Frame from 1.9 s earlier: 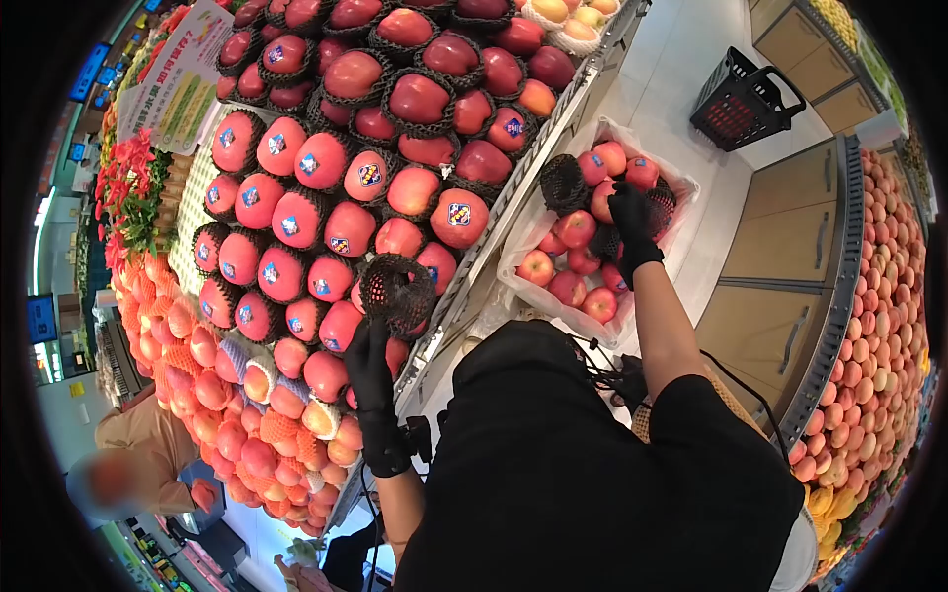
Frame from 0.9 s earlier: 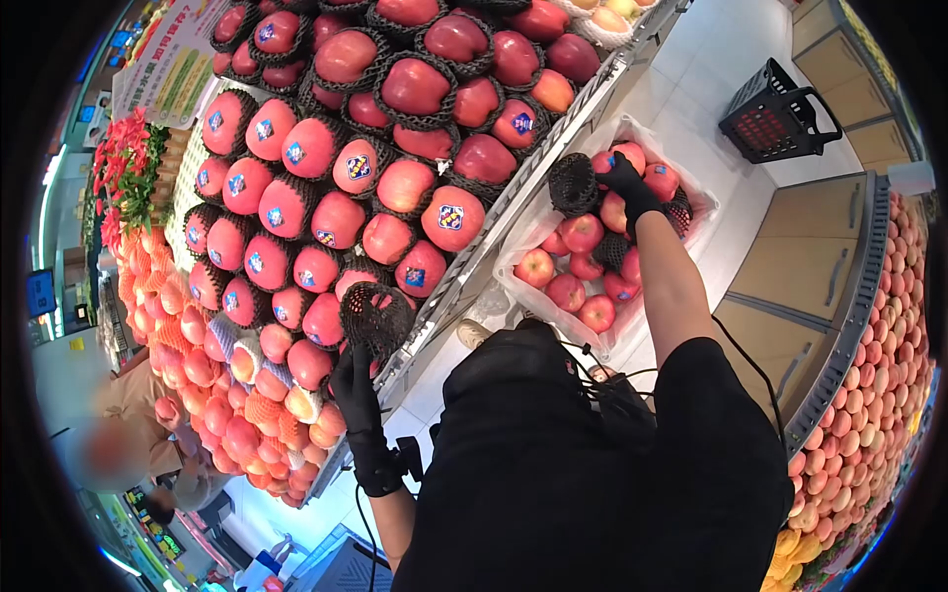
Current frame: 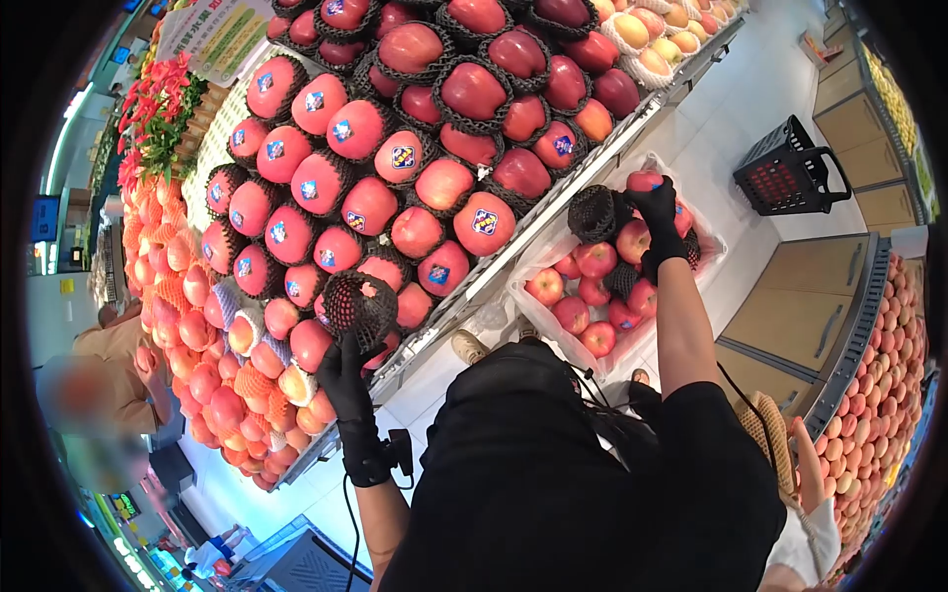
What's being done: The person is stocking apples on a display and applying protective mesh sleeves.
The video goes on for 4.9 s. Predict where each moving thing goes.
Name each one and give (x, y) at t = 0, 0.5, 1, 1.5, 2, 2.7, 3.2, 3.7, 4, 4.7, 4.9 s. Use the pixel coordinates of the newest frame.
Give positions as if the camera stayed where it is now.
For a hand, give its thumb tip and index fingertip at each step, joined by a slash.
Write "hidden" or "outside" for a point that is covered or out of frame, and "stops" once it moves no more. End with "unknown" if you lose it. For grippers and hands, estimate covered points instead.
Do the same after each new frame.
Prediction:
black foam mesh sleeve: (360, 308) (315, 328) (264, 349) (252, 338) (234, 300) (230, 285) (226, 291) (209, 296) (209, 297) (206, 302) (197, 309)
red apple with blue sticker: (644, 185) (642, 168) (499, 204) (348, 285) (268, 329) (267, 313) (260, 306) (234, 337) (244, 322) (240, 342) (240, 342)
left hand: (349, 337)/(361, 338) (313, 349)/(305, 363) (272, 372)/(264, 363) (265, 373)/(266, 351) (295, 352)/(265, 303) (268, 340)/(268, 296) (268, 323)/(256, 292) (263, 338)/(237, 297) (265, 345)/(236, 297) (269, 362)/(236, 305) (275, 368)/(224, 311)
right hand: (627, 192)/(651, 179) (618, 173)/(655, 157) (488, 226)/(525, 164) (359, 309)/(387, 230) (278, 346)/(288, 272) (307, 285)/(302, 266) (274, 315)/(277, 275) (253, 355)/(252, 273) (273, 348)/(251, 261) (280, 359)/(238, 278) (279, 359)/(240, 278)

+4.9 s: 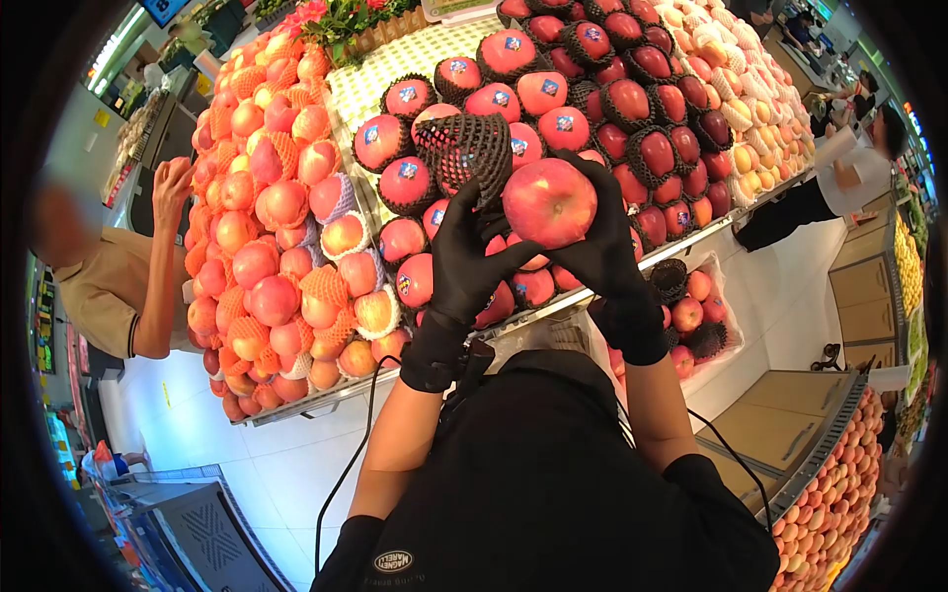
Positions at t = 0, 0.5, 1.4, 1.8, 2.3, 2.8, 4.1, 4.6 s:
black foam mesh sleeve: (465, 152) (473, 159) (473, 159) (462, 163) (458, 165) hidden (435, 170) (424, 159)
red apple with blue sticker: (550, 203) (559, 199) (514, 200) (530, 217) (533, 208) (483, 190) (496, 206) (509, 220)
left hand: (536, 248)/(487, 176) (525, 242)/(490, 189) (511, 229)/(497, 206) (491, 213)/(479, 189) (542, 235)/(501, 186) (500, 220)/(491, 188) (481, 238)/(470, 191) (514, 276)/(461, 177)
right hand: (533, 244)/(574, 160) (557, 223)/(565, 177) (562, 204)/(548, 183) (550, 223)/(537, 192) (553, 206)/(545, 181) (559, 205)/(552, 179) (503, 228)/(528, 178) (523, 268)/(537, 166)

